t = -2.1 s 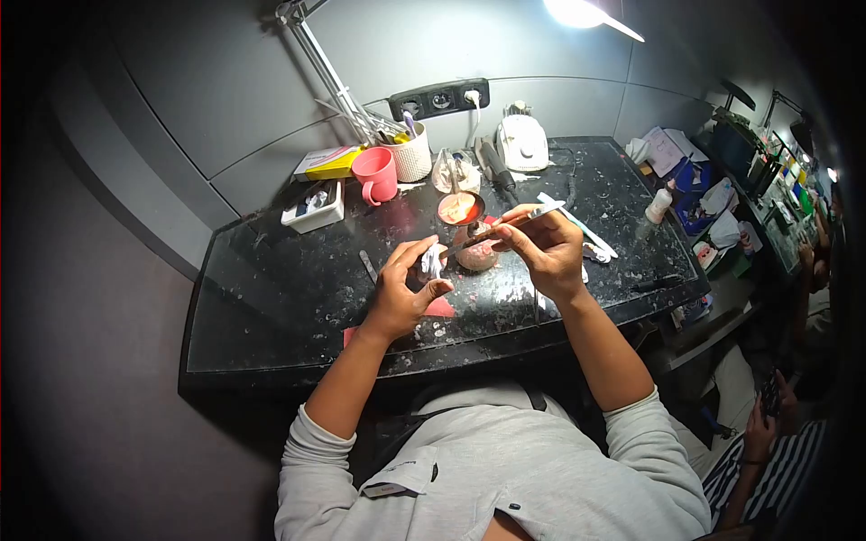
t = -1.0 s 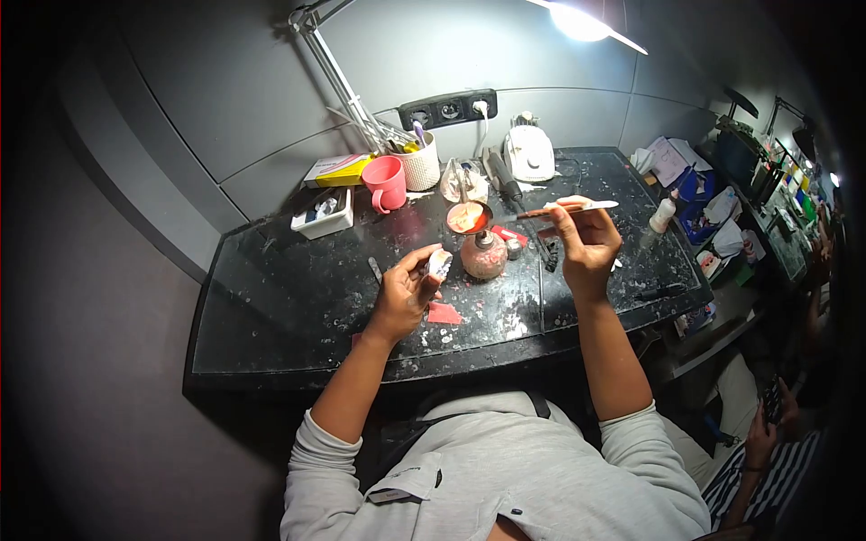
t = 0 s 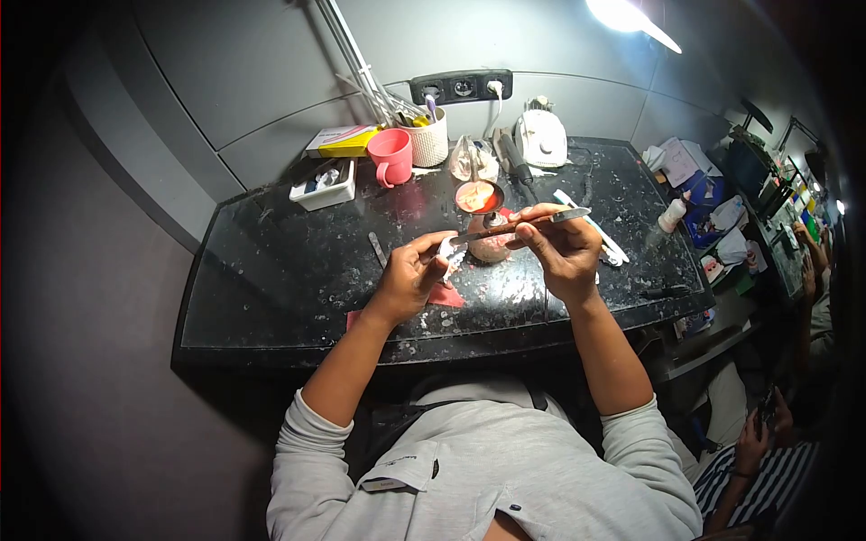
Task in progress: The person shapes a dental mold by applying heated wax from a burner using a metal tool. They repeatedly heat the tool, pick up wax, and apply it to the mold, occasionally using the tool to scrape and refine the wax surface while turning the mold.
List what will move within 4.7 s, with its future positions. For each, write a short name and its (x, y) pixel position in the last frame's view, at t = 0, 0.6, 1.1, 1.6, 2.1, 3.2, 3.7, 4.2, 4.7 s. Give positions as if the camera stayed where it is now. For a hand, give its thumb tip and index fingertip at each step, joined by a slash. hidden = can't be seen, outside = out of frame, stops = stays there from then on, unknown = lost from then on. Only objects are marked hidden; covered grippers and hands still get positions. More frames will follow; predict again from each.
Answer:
white dental mold with pink wax: (451, 254) (452, 253) (433, 259) (426, 261) (427, 257) (433, 252) (436, 250) (447, 244) (446, 245)
metal wax knife with wooden handle: (517, 226) (524, 220) (560, 198) (559, 197) (558, 199) (552, 201) (551, 203) stops
left hand: (449, 258)/(455, 233) (452, 261)/(458, 233) (398, 215)/(454, 232) (393, 213)/(446, 247) (394, 213)/(446, 242) (399, 217)/(443, 218) (403, 218)/(446, 220) (459, 266)/(444, 216) (464, 272)/(445, 219)
right hand: (524, 226)/(524, 210) (531, 218)/(530, 206) (564, 190)/(565, 186) (564, 190)/(566, 186) (565, 191)/(565, 186) (560, 193)/(562, 189) (560, 193)/(561, 190) (560, 195)/(560, 190) (566, 199)/(568, 193)

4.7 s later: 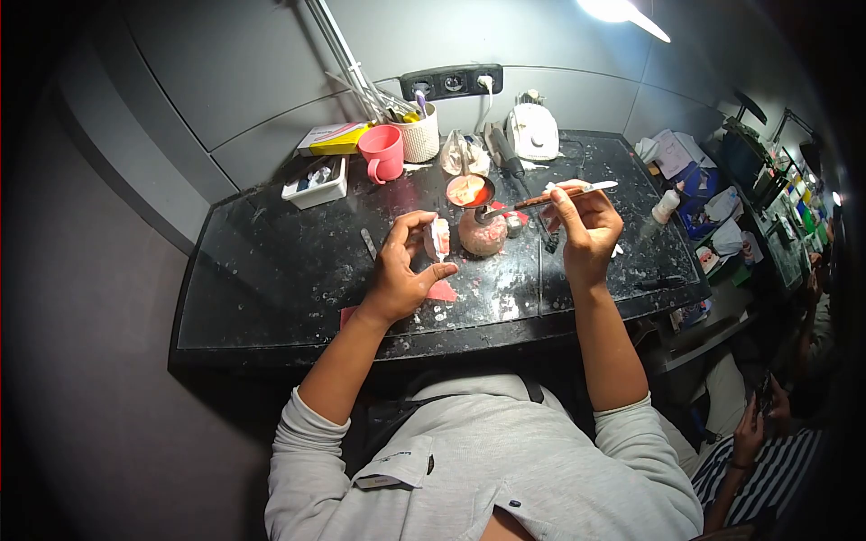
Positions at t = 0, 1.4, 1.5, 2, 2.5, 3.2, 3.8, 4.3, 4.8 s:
white dental mold with pink wax: (437, 239) (405, 253) (409, 249) (424, 241) stops
metal wax knife with wooden handle: (547, 199) (546, 195) (544, 195) (535, 203) (532, 207) (509, 223) stops
left hand: (456, 266)/(436, 213) (378, 208)/(424, 229) (372, 207)/(417, 219) (422, 251)/(430, 219) (430, 269)/(433, 222) (434, 266)/(435, 221) stops
right hand: (557, 190)/(558, 184) (561, 190)/(558, 179) (558, 190)/(556, 179) (544, 198)/(544, 185) (540, 203)/(539, 190) (515, 221)/(511, 207) (511, 226)/(507, 210) stops

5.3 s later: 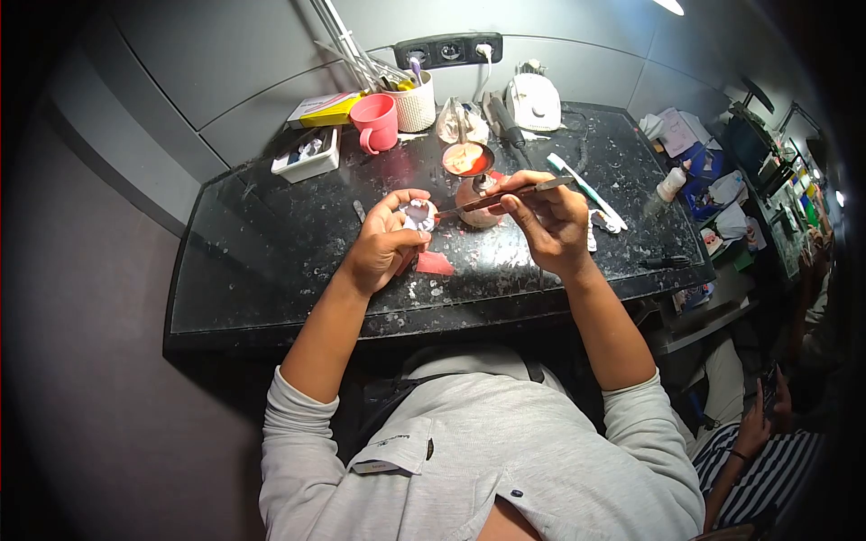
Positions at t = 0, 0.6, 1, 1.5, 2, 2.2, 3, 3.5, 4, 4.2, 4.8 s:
metal wax knife with wooden handle: (505, 196) (513, 183) (505, 186) (509, 188) (547, 168) (565, 163) (541, 176) (524, 184) (531, 184) (539, 180) (565, 162)
left hand: (426, 233)/(427, 193) (428, 226)/(427, 185) (426, 231)/(436, 190) (434, 232)/(431, 187) (424, 217)/(423, 188) (415, 210)/(430, 206) (409, 202)/(437, 197) (410, 201)/(439, 199) (400, 188)/(437, 205) (395, 188)/(436, 210) (387, 181)/(422, 189)
right hand: (506, 197)/(506, 182) (522, 178)/(514, 168) (523, 174)/(516, 168) (524, 179)/(518, 169) (555, 159)/(551, 156) (568, 152)/(566, 148) (547, 170)/(544, 164) (529, 179)/(532, 181) (535, 180)/(528, 169) (546, 169)/(542, 164) (571, 154)/(571, 149)

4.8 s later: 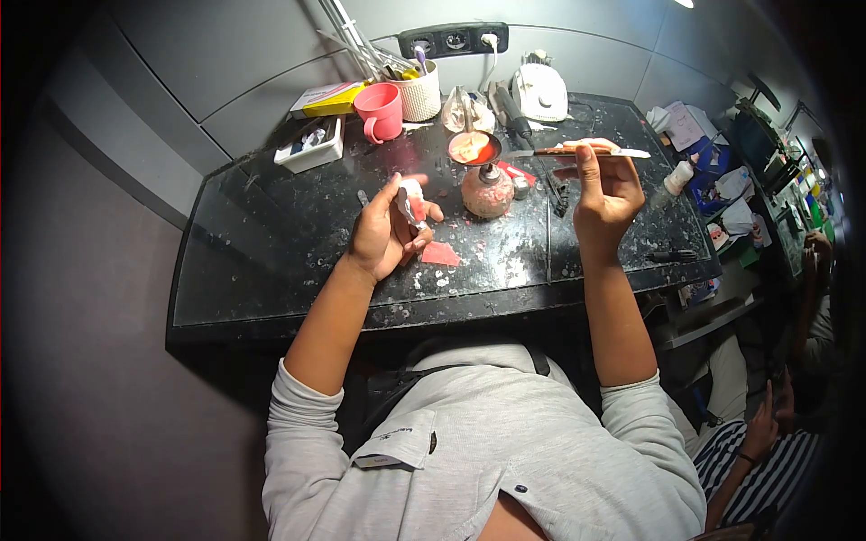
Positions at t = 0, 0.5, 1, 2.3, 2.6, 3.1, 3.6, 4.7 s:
white dental mold with pink wax: (411, 203) (422, 206) (430, 214) (431, 215) (428, 218) (423, 216) (415, 213) (420, 196)
metal wax knife with wooden handle: (574, 151) (556, 157) (513, 174) (515, 173) (544, 159) (569, 150) (576, 152) (548, 154)
left hand: (392, 170)/(428, 178) (402, 172)/(429, 200) (417, 177)/(440, 204) (417, 180)/(444, 205) (410, 182)/(440, 199) (411, 179)/(439, 180) (405, 182)/(439, 186) (397, 176)/(440, 182)
right hand: (580, 144)/(579, 139) (562, 153)/(561, 142) (519, 170)/(517, 157) (522, 167)/(522, 157) (542, 149)/(540, 151) (573, 145)/(570, 147) (573, 141)/(572, 144) (563, 144)/(559, 138)

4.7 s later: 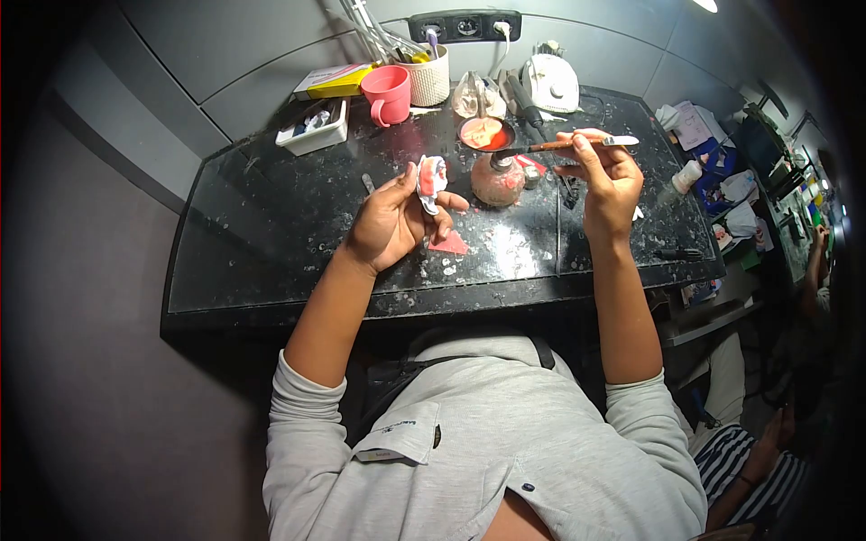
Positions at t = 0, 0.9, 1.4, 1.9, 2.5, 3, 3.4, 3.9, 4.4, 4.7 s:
white dental mold with pink wax: (430, 181) (427, 178) (436, 173) (435, 178) (439, 182) (439, 183) (443, 182) stops
metal wax knife with wooden handle: (564, 145) (540, 188) (573, 151) (559, 153) (538, 164) (536, 164) (548, 160) (544, 161) (574, 142) (579, 138)
left hand: (407, 159)/(452, 167) (406, 153)/(444, 168) (434, 178)/(421, 155) (452, 192)/(428, 161) (459, 194)/(434, 169) (457, 194)/(436, 168) (456, 188)/(433, 165) (459, 194)/(443, 169) (455, 188)/(441, 166) (450, 183)/(449, 157)
right hand: (581, 135)/(576, 129) (539, 159)/(548, 177) (585, 135)/(579, 135) (577, 145)/(568, 136) (549, 163)/(543, 150) (548, 163)/(542, 147) (562, 155)/(556, 141) (559, 156)/(552, 146) (590, 132)/(584, 129) (590, 133)/(587, 124)

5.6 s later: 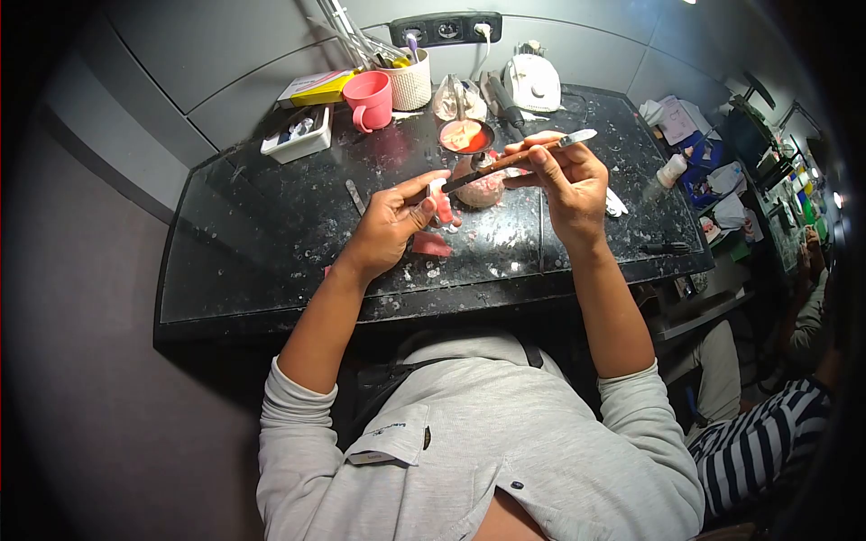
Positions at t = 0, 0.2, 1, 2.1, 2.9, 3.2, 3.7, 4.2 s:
white dental mold with pink wax: (441, 203) (441, 203) (445, 206) (448, 221) (429, 198) (438, 201) stops
metal wax knife with wooden handle: (518, 158) (518, 159) (514, 167) (519, 162) (555, 136) (534, 153) (516, 165) (514, 161)
left hand: (438, 195)/(449, 173) (438, 193)/(450, 174) (440, 198)/(454, 177) (440, 202)/(458, 194) (409, 174)/(446, 181) (456, 219)/(449, 172) (458, 226)/(453, 173) (451, 226)/(453, 175)
right hand: (538, 145)/(527, 134) (536, 147)/(527, 137) (535, 149)/(521, 143) (538, 145)/(527, 143) (566, 133)/(566, 122) (555, 142)/(551, 133) (535, 149)/(533, 140) (535, 151)/(532, 140)

